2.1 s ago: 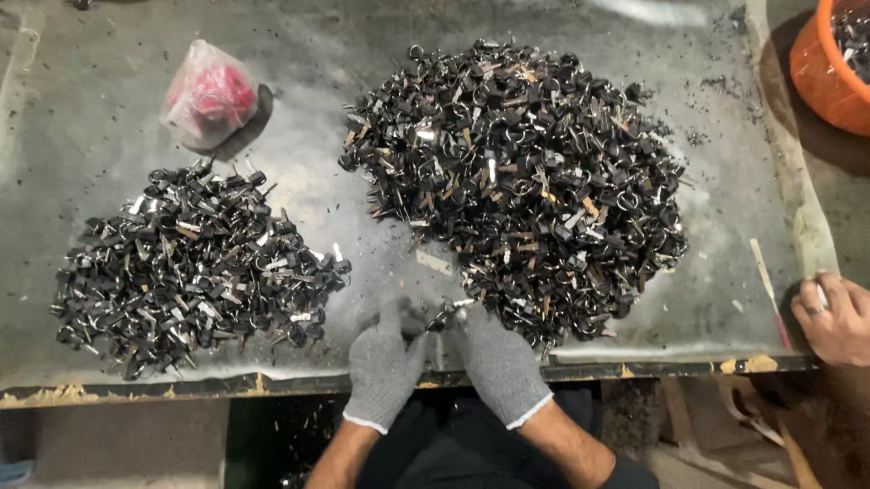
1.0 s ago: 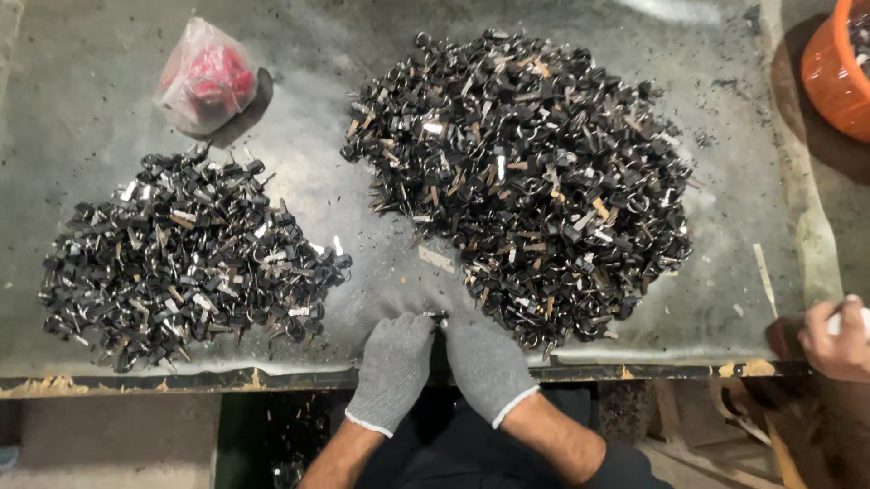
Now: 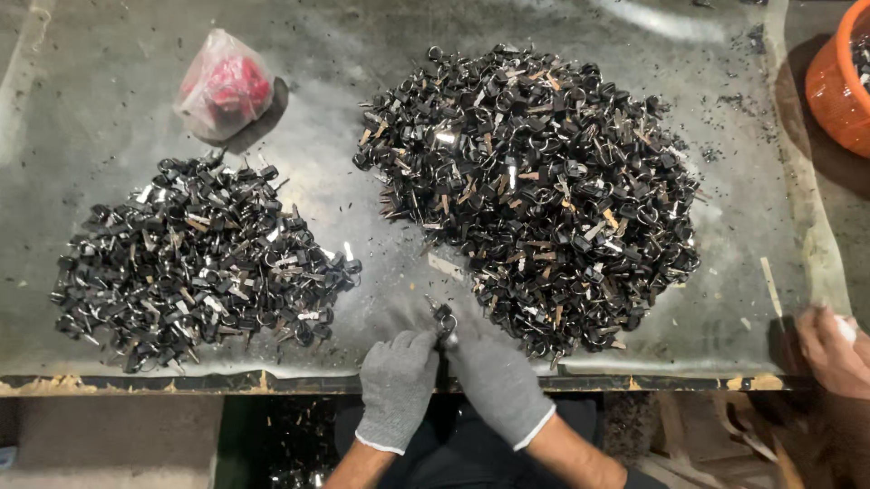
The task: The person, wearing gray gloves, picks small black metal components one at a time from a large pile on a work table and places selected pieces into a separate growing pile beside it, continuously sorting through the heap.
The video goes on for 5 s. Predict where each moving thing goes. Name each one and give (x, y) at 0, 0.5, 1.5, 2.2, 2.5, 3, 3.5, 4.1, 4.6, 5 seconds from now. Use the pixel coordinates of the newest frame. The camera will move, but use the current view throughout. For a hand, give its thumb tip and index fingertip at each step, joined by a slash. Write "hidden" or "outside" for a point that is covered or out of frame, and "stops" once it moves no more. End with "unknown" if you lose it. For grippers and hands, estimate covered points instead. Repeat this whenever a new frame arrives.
small metal trimming blade: (450, 341) (456, 336) hidden (453, 335) (458, 333) (465, 330) (461, 331) (455, 332) (462, 324) (451, 339)
left hand: (430, 351)/(430, 336) (435, 349)/(430, 352) (460, 347)/(455, 327) (435, 341)/(435, 330) (435, 342)/(433, 331) (435, 339)/(431, 309) (428, 352)/(438, 330) (439, 343)/(439, 324) (437, 340)/(422, 306) (428, 346)/(438, 318)
right hand: (457, 346)/(470, 294) (464, 346)/(471, 340) (473, 382)/(478, 364) (467, 347)/(473, 338) (471, 343)/(474, 323) (470, 351)/(479, 287) (461, 350)/(471, 338) (457, 346)/(467, 334) (470, 338)/(474, 325) (444, 362)/(451, 346)

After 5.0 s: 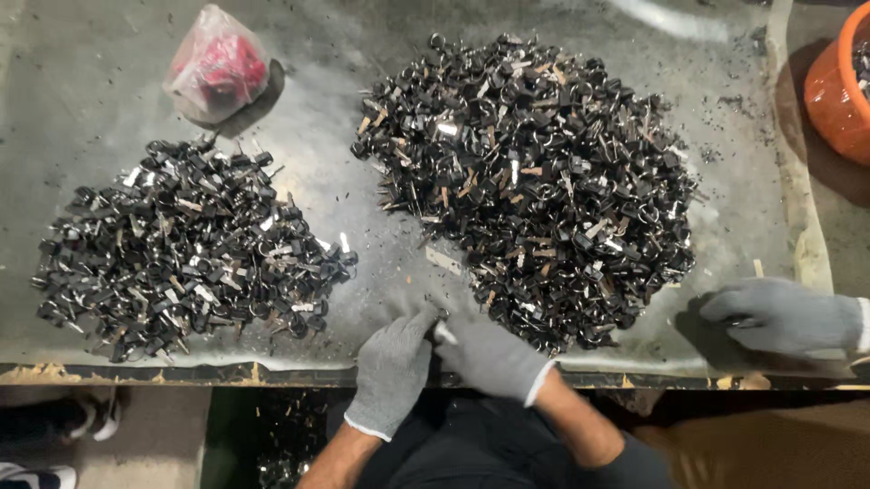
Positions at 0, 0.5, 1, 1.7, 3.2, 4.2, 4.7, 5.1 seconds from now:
black-headed keys on a ring: (438, 314) (429, 320) (443, 320) (435, 312) (305, 325) stops
black-headed keys on a ring: hidden hidden hidden hidden hidden (456, 346) (442, 324) (451, 318)
small metal trimming blade: (444, 333) (447, 345) (451, 332) hidden (442, 326) (474, 356) (452, 324) (457, 334)
left hand: (422, 339)/(432, 312) (426, 343)/(423, 341) (431, 344)/(425, 346) (419, 336)/(421, 333) (429, 239)/(422, 222) (453, 381)/(456, 363) (433, 343)/(441, 333) (431, 332)/(425, 313)
right hand: (437, 356)/(445, 340) (465, 352)/(458, 311) (460, 342)/(463, 286) (443, 332)/(456, 326) (439, 334)/(444, 277) (461, 382)/(459, 331) (466, 348)/(459, 319) (454, 351)/(462, 332)

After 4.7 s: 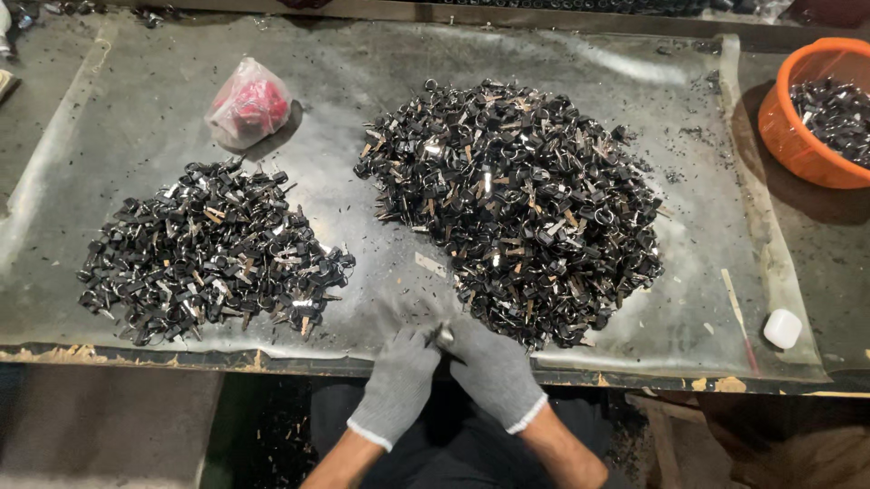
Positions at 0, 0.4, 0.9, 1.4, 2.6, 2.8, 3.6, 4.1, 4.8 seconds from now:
black-headed keys on a ring: (436, 336) (445, 331) (446, 328) (443, 327) (436, 315) (435, 317) (435, 336) (457, 311) (446, 320)
small metal trimming blade: (446, 336) (451, 347) (444, 343) hidden (440, 353) (439, 348) (454, 343) (464, 361) (445, 349)
left hand: (427, 353)/(435, 344) (426, 344)/(422, 326) (428, 347)/(433, 337) (424, 348)/(427, 338) (422, 354)/(430, 323) (421, 354)/(434, 328) (425, 353)/(417, 342) (442, 331)/(442, 309) (425, 348)/(429, 318)
right hand: (458, 359)/(452, 331) (448, 363)/(456, 346) (459, 354)/(458, 349) (454, 345)/(472, 346) (463, 361)/(464, 348) (447, 360)/(457, 330) (444, 361)/(448, 338) (465, 381)/(470, 333) (450, 358)/(459, 332)

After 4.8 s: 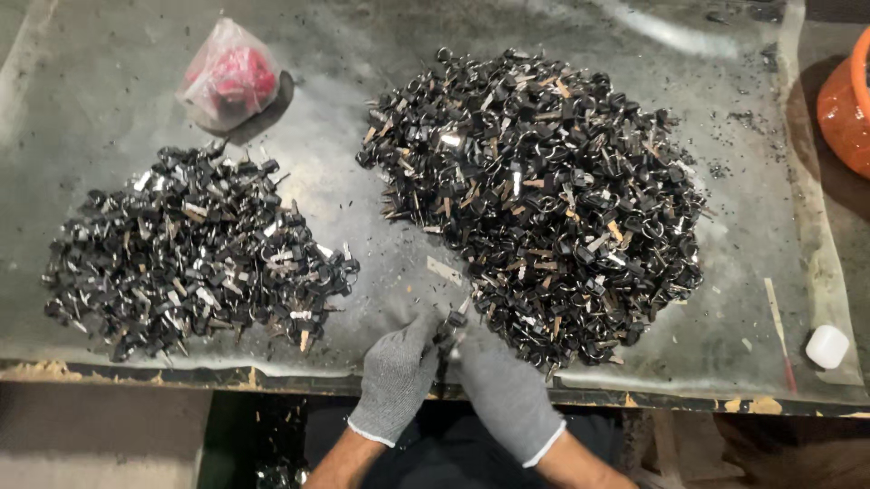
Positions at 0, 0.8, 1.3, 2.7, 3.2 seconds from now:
black-headed keys on a ring: (455, 321) (452, 329) (417, 322) hidden hidden
small metal trimming blade: (454, 352) (455, 348) (458, 339) (473, 362) (501, 380)
left hand: (433, 349)/(437, 318) (437, 359)/(435, 354) (420, 333)/(411, 337) (445, 377)/(455, 349) (472, 413)/(480, 381)
right hand: (460, 362)/(469, 334) (473, 360)/(478, 349) (457, 357)/(466, 302) (456, 380)/(468, 322) (475, 395)/(488, 355)

